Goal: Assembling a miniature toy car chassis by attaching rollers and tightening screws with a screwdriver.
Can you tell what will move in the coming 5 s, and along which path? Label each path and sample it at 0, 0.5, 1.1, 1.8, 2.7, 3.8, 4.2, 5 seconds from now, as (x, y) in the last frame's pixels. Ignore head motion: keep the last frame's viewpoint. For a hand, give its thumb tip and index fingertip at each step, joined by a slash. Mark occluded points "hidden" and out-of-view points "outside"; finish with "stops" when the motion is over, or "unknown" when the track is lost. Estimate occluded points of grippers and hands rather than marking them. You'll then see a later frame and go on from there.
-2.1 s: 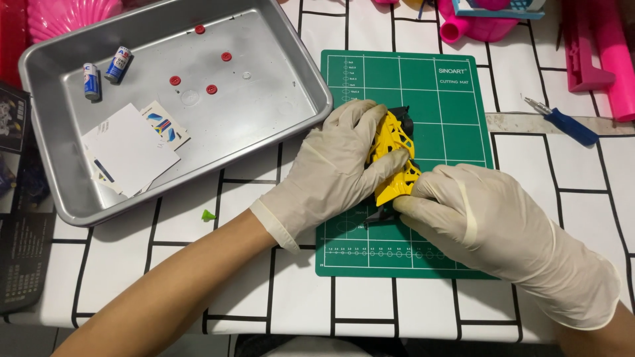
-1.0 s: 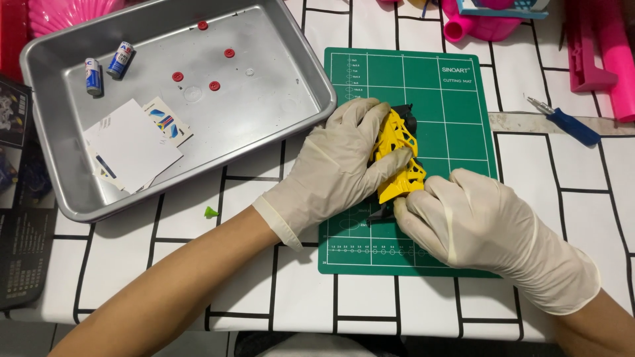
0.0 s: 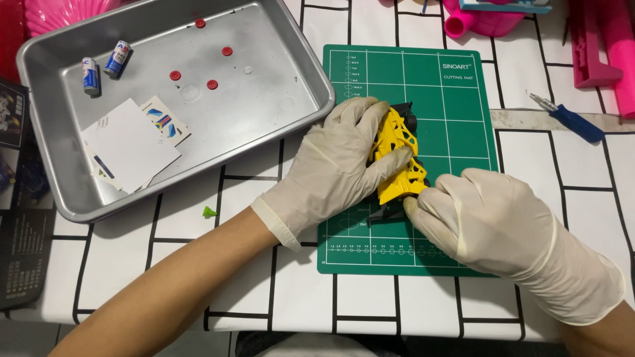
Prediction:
small red roller: (212, 84) (212, 84) (212, 84) (212, 84) (218, 84) (378, 204) (375, 209) hidden
left hand: (408, 152)/(387, 106) (409, 152)/(386, 106) (412, 160)/(390, 112) (209, 78)/(209, 56) (203, 86)/(215, 82) (374, 199)/(374, 180) (369, 207)/(376, 186) (336, 216)/(348, 208)
right hand: (419, 195)/(419, 201) (420, 192)/(423, 202) (423, 165)/(422, 153) (432, 159)/(430, 152) (439, 154)/(433, 153) (376, 197)/(375, 183) (376, 200)/(375, 193) (384, 215)/(341, 216)

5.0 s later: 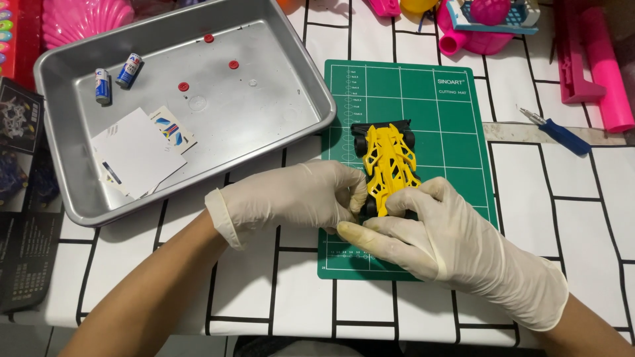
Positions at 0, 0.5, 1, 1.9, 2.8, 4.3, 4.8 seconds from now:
small red roller: (184, 87) (184, 87) (184, 87) (184, 87) hidden (367, 170) (397, 198)
left hand: (336, 222)/(348, 215) (335, 220)/(347, 208) (341, 218)/(348, 203) (345, 215)/(348, 204) (184, 84)/(187, 71) (364, 165)/(369, 144) (395, 193)/(399, 173)
right hand: (382, 221)/(342, 221) (378, 217)/(343, 214) (380, 214)/(342, 209) (371, 211)/(343, 212) (401, 194)/(401, 188) (396, 192)/(407, 173) (389, 196)/(400, 181)

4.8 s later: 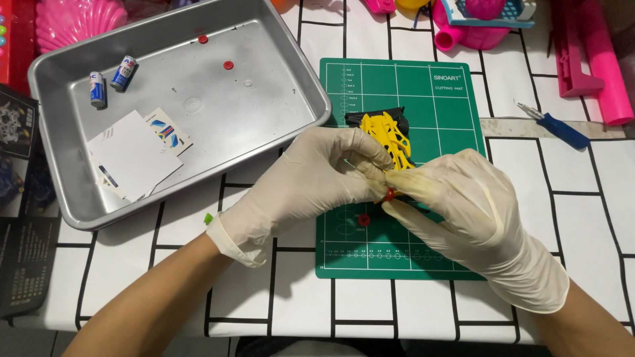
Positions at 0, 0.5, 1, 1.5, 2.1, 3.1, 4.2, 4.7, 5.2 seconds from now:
yellow and black toy car: (390, 149) (394, 160) (396, 160) (395, 161) (395, 161) (389, 157) stops
small red roller: (389, 194) (447, 207) (430, 210) stops
small red roller: (228, 64) (228, 64) (228, 64) (228, 64) (228, 64) (228, 64) hidden (393, 167) (404, 179)
left hand: (388, 190)/(392, 170) (387, 170)/(389, 156) (383, 171)/(397, 155) (385, 172)/(396, 155) (386, 172)/(398, 155) (327, 103)/(336, 84) (244, 52)/(261, 37) (384, 166)/(393, 130) (397, 174)/(402, 151)
right hand: (383, 193)/(393, 177) (449, 218)/(447, 205) (434, 221)/(443, 213) (434, 220)/(440, 209) (433, 219)/(440, 211) (439, 185)/(457, 180) (432, 169)/(444, 166) (400, 182)/(428, 174) (398, 176)/(404, 167)

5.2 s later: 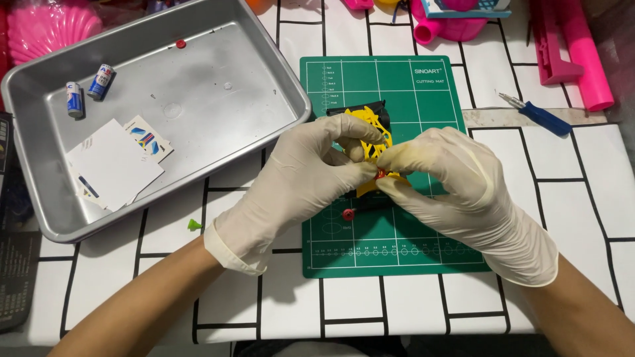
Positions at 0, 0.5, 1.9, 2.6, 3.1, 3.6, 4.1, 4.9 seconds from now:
small red roller: (381, 174) (395, 97) (384, 102) stops
small red roller: (181, 44) (181, 44) (181, 44) (211, 42) (228, 41) (323, 94) (321, 98) (328, 109)
left hand: (377, 169)/(381, 146) (368, 154)/(375, 143) (283, 77)/(290, 66) (174, 43)/(180, 34) (206, 23)/(225, 9) (312, 90)/(318, 60) (311, 92)/(318, 70) (345, 143)/(318, 69)
right hand: (376, 171)/(380, 161) (395, 98)/(409, 75) (417, 88)/(414, 73) (420, 91)/(413, 77) (421, 89)/(411, 79) (348, 111)/(357, 88) (318, 97)/(326, 87) (329, 112)/(321, 88)

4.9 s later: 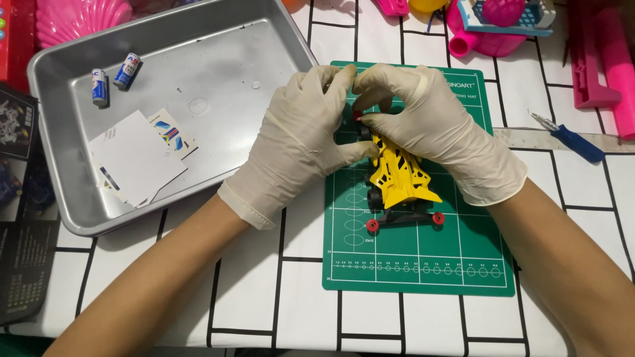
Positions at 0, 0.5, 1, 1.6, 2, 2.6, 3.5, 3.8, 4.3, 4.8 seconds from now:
blue-handled screwdriver: (570, 138) (570, 138) (570, 138) (570, 138) (570, 138) (568, 134) (567, 130) (564, 123) (525, 126) (475, 179)
left hand: (372, 150)/(353, 73) (376, 159)/(352, 74) (374, 161)/(351, 71) (374, 158)/(350, 72) (376, 159)/(351, 71) (378, 159)/(359, 75) (179, 88)/(182, 85) (177, 94)/(184, 90) (288, 86)/(299, 81) (387, 181)/(410, 152)
right hand: (359, 118)/(354, 93) (362, 116)/(355, 90) (367, 116)/(347, 105) (361, 110)/(344, 114) (361, 111)/(347, 109) (502, 78)/(504, 67) (560, 134)/(568, 132) (556, 126)/(565, 127) (516, 131)/(526, 113) (477, 185)/(469, 162)

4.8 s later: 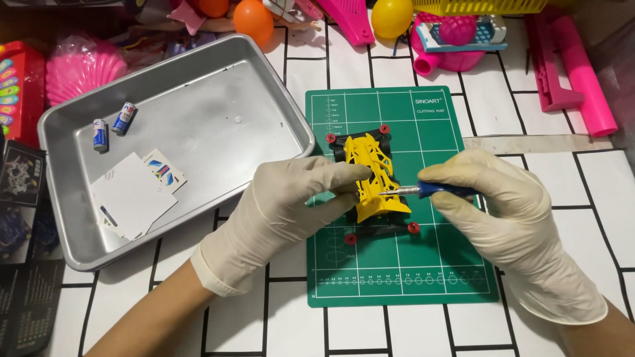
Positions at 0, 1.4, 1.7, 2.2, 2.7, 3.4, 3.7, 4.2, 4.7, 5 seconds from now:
blue-handled screwdriver: (430, 189) (409, 209) (407, 216) (404, 218) (411, 215) (368, 229) (361, 229) (360, 232) (353, 232) (351, 232)
left hand: (354, 197)/(364, 171) (347, 176)/(384, 170) (359, 186)/(384, 174) (367, 216)/(388, 188) (353, 232)/(353, 213) (341, 231)/(349, 234) (339, 231)/(350, 235) (343, 238)/(354, 230) (346, 239)/(355, 236) (345, 237)/(353, 239)
right hand: (432, 195)/(423, 174) (407, 211)/(410, 196) (416, 229)/(422, 227) (417, 227)/(429, 192) (419, 222)/(440, 184) (385, 234)/(373, 207) (378, 235)/(371, 207) (378, 235)/(367, 215) (373, 237)/(362, 217) (363, 239)/(363, 218)

